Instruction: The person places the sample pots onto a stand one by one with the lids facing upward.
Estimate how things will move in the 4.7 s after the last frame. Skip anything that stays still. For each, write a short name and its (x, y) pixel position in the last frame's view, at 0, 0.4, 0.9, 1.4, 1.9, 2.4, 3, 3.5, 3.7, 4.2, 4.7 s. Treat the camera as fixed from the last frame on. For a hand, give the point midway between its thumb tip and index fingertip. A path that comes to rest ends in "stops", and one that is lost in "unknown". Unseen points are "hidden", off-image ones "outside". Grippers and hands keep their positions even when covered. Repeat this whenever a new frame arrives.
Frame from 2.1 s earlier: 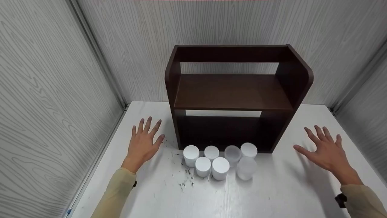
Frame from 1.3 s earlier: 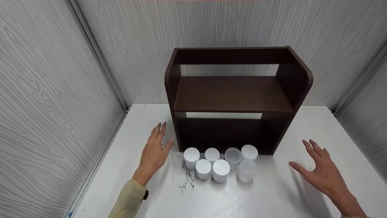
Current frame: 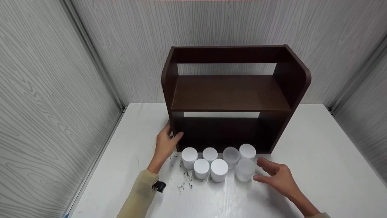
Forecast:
right hand: (254, 164) (250, 163) (248, 164) (246, 164) (246, 165) (246, 165) (246, 166) (245, 166) (245, 165) (246, 162) (247, 155)

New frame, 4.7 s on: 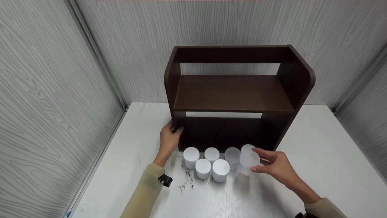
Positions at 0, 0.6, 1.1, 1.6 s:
translucent plastic sample pot: (249, 163) (246, 153) (243, 136) (240, 117)
right hand: (249, 155) (246, 146) (243, 129) (240, 109)

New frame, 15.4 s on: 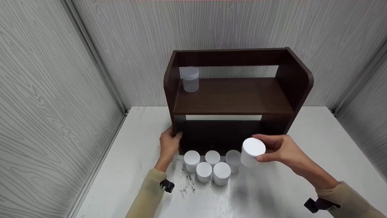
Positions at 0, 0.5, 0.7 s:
white plastic sample pot: (252, 152) (250, 142) (248, 137)
right hand: (251, 145) (249, 135) (247, 129)

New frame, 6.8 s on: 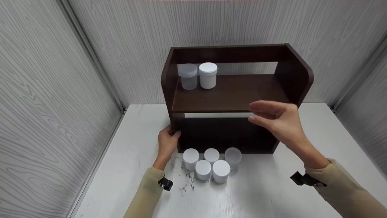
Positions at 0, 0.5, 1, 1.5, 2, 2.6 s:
right hand: (248, 110) (255, 141) (248, 155) (240, 154) (235, 152) (230, 151)

